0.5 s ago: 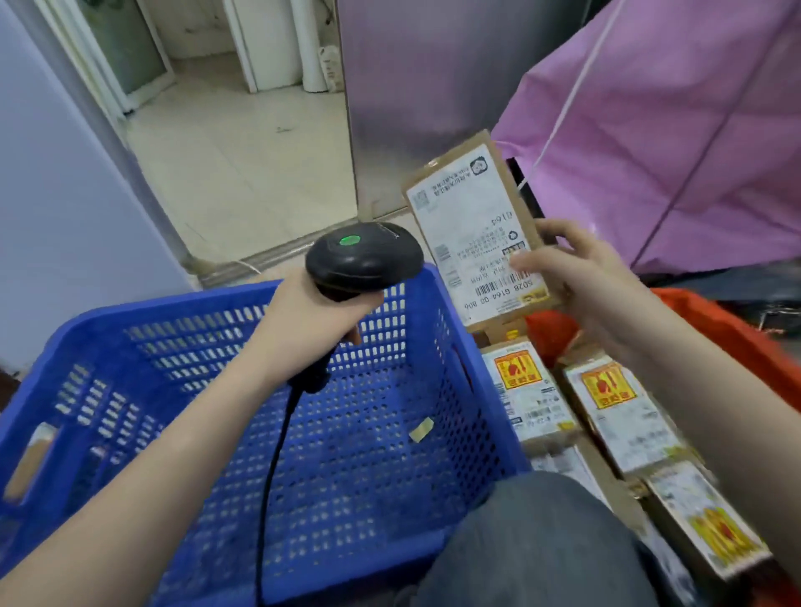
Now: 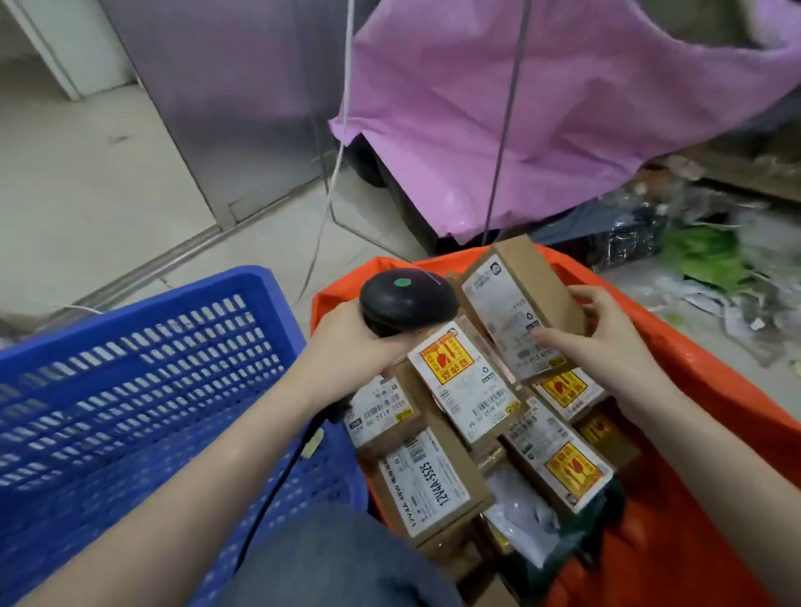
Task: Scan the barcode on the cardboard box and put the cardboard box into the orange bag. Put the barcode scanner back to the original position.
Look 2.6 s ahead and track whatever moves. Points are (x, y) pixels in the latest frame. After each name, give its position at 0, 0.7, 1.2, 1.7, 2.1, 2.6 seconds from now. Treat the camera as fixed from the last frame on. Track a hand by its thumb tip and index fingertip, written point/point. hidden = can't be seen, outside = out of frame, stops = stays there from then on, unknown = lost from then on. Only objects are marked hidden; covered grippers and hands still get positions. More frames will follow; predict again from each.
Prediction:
black handheld barcode scanner: (403, 310) (434, 322) (287, 265) outside outside outside
cardboard box with white shipping label: (519, 307) (521, 342) (418, 292) hidden hidden hidden
left hand: (415, 330)/(406, 332) (441, 340)/(420, 350) (313, 287)/(300, 300) outside outside outside
right hand: (527, 333)/(555, 289) (509, 371)/(528, 320) (362, 297)/(380, 200) outside outside outside

